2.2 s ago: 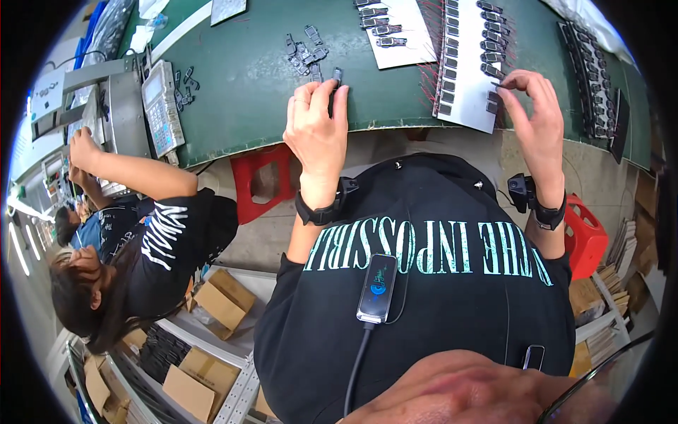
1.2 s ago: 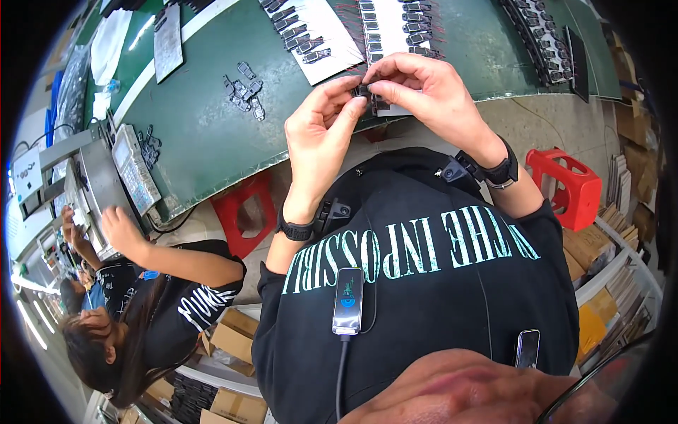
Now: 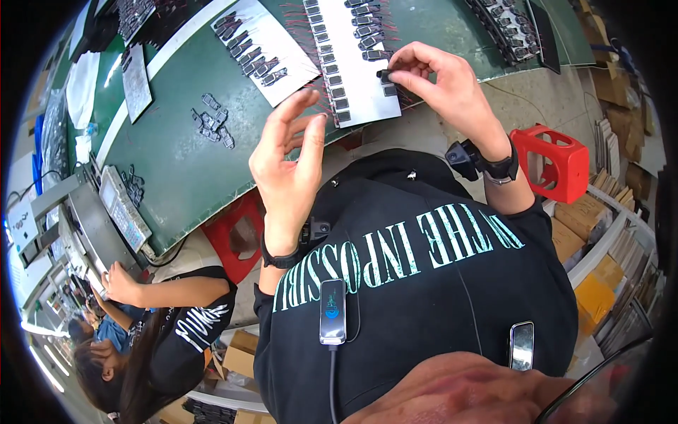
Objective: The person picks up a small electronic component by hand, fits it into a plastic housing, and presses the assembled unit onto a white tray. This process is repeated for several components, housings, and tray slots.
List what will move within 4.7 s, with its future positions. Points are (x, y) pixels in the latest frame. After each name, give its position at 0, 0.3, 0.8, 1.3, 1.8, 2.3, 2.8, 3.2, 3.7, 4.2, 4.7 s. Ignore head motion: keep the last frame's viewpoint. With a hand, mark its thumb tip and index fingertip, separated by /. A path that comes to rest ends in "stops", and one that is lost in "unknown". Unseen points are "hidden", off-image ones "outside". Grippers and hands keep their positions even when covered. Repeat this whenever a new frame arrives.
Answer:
black plastic housing: hidden hidden hidden (228, 146) (257, 130) (296, 116) (323, 114) (331, 118) (338, 124) (351, 125) (389, 76)
small black wired component: (387, 82) (387, 82) (387, 82) (387, 82) (383, 84) (381, 88) (347, 113) (336, 117) (340, 123) (353, 124) (389, 76)
left hand: (322, 121)/(310, 95) (339, 125)/(338, 106) (260, 147)/(256, 134) (239, 140)/(226, 144) (252, 139)/(244, 128) (292, 131)/(282, 110) (320, 130)/(309, 107) (331, 129)/(322, 106) (335, 133)/(329, 114) (351, 136)/(346, 118) (367, 133)/(365, 117)
right hand: (398, 80)/(396, 68) (395, 69)/(392, 59) (381, 90)/(375, 82) (411, 88)/(410, 76) (395, 85)/(396, 74) (394, 85)/(395, 76) (369, 101)/(363, 89) (349, 116)/(340, 107) (349, 123)/(346, 114) (362, 126)/(351, 111) (403, 82)/(400, 71)

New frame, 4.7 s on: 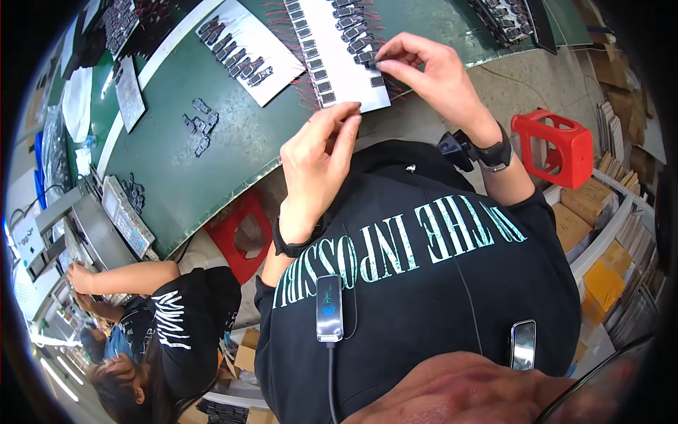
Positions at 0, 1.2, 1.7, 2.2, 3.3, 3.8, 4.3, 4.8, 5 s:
black plastic housing: (372, 65) (352, 72) stops
black plastic housing: hidden hidden hidden hidden (316, 91) (325, 104) (345, 112) (375, 95) (377, 91)
small black wired component: (372, 65) (362, 79) (362, 79) (362, 79) hidden hidden hidden hidden hidden
small black wired component: (377, 82) (375, 88) (344, 97) (367, 126) (319, 92) (327, 105) (346, 113) (375, 95) (377, 91)
left hand: (353, 124)/(350, 109) (350, 68)/(357, 53) (329, 86)/(334, 76) (212, 139)/(184, 128) (309, 94)/(310, 75) (320, 106)/(322, 86) (342, 114)/(342, 95) (338, 114)/(340, 97) unknown
right hand: (387, 69)/(384, 59) (391, 90)/(388, 79) (361, 102)/(354, 90) (393, 114)/(387, 102) (342, 85)/(333, 71) (345, 94)/(337, 85) (359, 106)/(353, 91) (389, 96)/(386, 88) (393, 89)/(389, 80)

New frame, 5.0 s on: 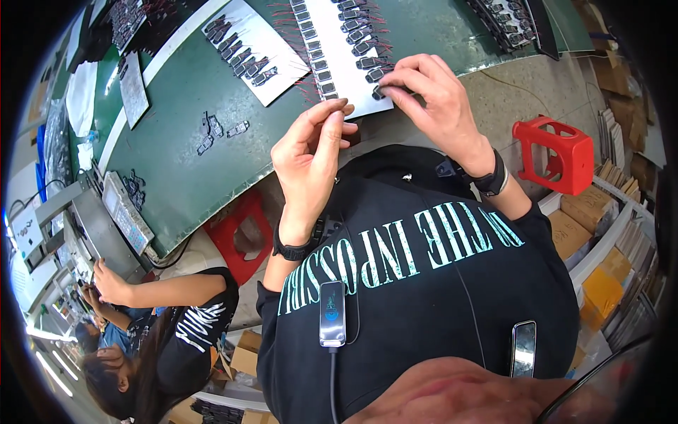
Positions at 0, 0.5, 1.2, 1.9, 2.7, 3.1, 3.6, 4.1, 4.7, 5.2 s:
black plastic housing: (379, 92) (365, 93) (358, 70) stops
black plastic housing: (237, 129) (237, 129) (237, 129) (243, 126) (309, 102) (319, 104) (326, 106) (330, 111) stops
small black wired component: (379, 92) (363, 94) (349, 82) (349, 82) (349, 82) hidden hidden hidden hidden hidden
small black wired component: (333, 122) (333, 122) (336, 127) (338, 113) (328, 119) (321, 105) (326, 107) (330, 112) stops
right hand: (395, 92)/(392, 83) (378, 97)/(376, 88) (338, 136)/(328, 127) (340, 120)/(327, 117) (335, 124)/(320, 109) (333, 112)/(323, 104) (338, 105)/(335, 98) (340, 115)/(337, 108) stops

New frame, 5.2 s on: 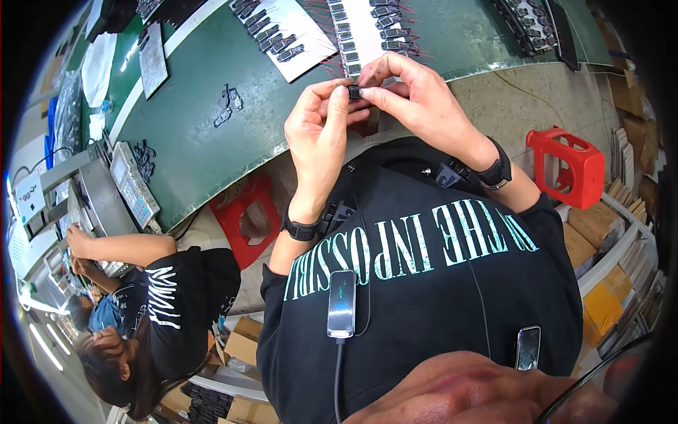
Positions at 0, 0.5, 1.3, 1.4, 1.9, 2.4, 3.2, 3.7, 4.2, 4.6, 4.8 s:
black plastic housing: (354, 92) (355, 88) (357, 89) (357, 89) (350, 86) (350, 86) (343, 86) (200, 69) (153, 70) (133, 72) hidden
left hand: (341, 89)/(346, 81) (338, 87)/(340, 81) (345, 89)/(345, 85) (344, 88)/(345, 85) (338, 86)/(339, 85) (337, 84)/(338, 83) (331, 87)/(332, 82) (184, 76)/(187, 67) (131, 68)/(133, 71) (124, 78)/(123, 79) (159, 128)/(158, 123)
right hand: (371, 93)/(369, 86) (369, 95)/(366, 76) (377, 93)/(377, 83) (377, 92)/(378, 83) (368, 90)/(364, 79) (369, 91)/(364, 81) (355, 83)/(346, 69) (371, 89)/(357, 68) (407, 84)/(395, 77) (284, 65)/(281, 57) (278, 70)/(275, 62)

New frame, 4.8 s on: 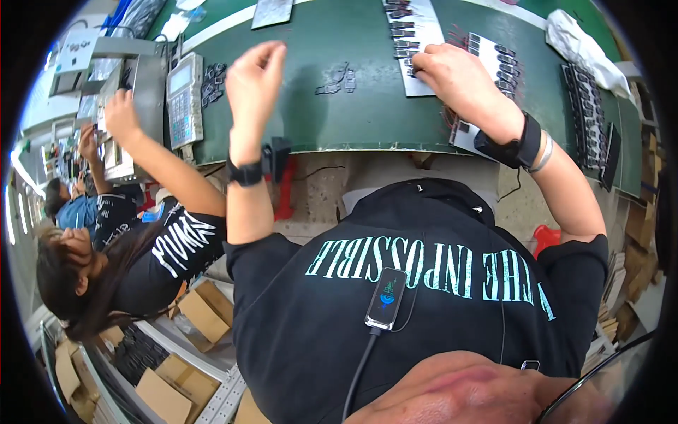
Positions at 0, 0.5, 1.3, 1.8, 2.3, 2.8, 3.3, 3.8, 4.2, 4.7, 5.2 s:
black plastic housing: hidden (346, 84) (406, 109) (425, 113) (445, 125) (477, 128) (477, 126) (473, 120) (473, 125) (479, 130) (481, 132)
small black wired component: hidden (468, 121) (466, 123) (469, 123) (465, 139) (483, 129) (484, 128) (476, 121) (472, 125) (477, 129) (479, 132)
left hand: (283, 49)/(279, 45) (344, 91)/(339, 79) (399, 103)/(399, 87) (412, 105)/(411, 92) (429, 116)/(429, 103) (463, 120)/(464, 108) (458, 119)/(456, 106) (460, 116)/(464, 106) (461, 125)/(466, 111) (466, 131)/(472, 117) (464, 126)/(465, 117)
right hand: (420, 73)/(421, 66) (512, 84)/(510, 75) (472, 131)/(469, 119) (475, 130)/(473, 117) (469, 153)/(470, 142) (494, 131)/(485, 111) (496, 131)/(485, 117) (487, 128)/(484, 114) (480, 132)/(480, 122) (483, 131)/(484, 119) (493, 133)/(489, 117)

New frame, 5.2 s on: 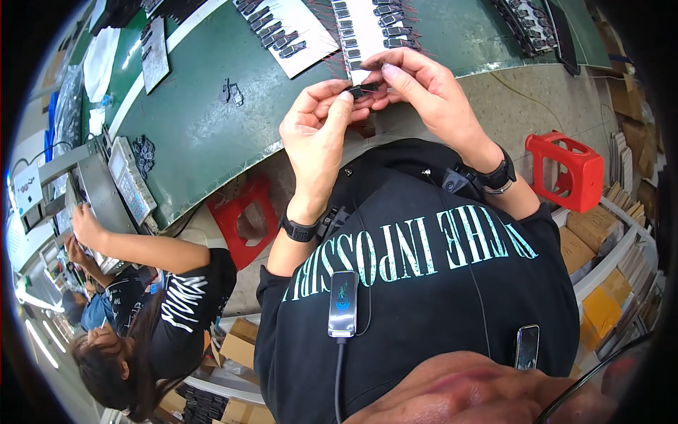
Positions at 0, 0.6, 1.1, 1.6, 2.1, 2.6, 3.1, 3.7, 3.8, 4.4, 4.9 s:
black plastic housing: (360, 91) (408, 78) (403, 76) (400, 66) (397, 55) (393, 44) stops
black plastic housing: hidden (229, 103) (229, 103) (229, 103) (243, 93) (320, 89) (355, 94) (357, 97) (359, 101) (362, 106) (368, 121)
small black wired component: (362, 91) (407, 79) (402, 77) hidden hidden hidden hidden hidden hidden hidden hidden
small black wired component: hidden (354, 63) (354, 63) (334, 71) (352, 77) (366, 107) (353, 94) (356, 97) (357, 102) (361, 107) (370, 121)
left hand: (345, 93)/(344, 82) (367, 90)/(368, 79) (342, 98)/(343, 86) (205, 142)/(207, 133) (228, 112)/(221, 113) (303, 106)/(301, 85) (347, 107)/(344, 82) (348, 107)/(348, 91) (348, 111)/(348, 96) (350, 114)/(352, 101) (356, 121)/(356, 115)
right hand: (381, 82)/(368, 66) (420, 82)/(418, 73) (418, 84)/(416, 73) (346, 78)/(340, 68) (362, 81)/(357, 71) (379, 108)/(371, 95) (362, 95)/(357, 85) (368, 96)/(367, 88) (370, 100)/(369, 92) (372, 108)/(373, 100) (381, 121)/(374, 111)

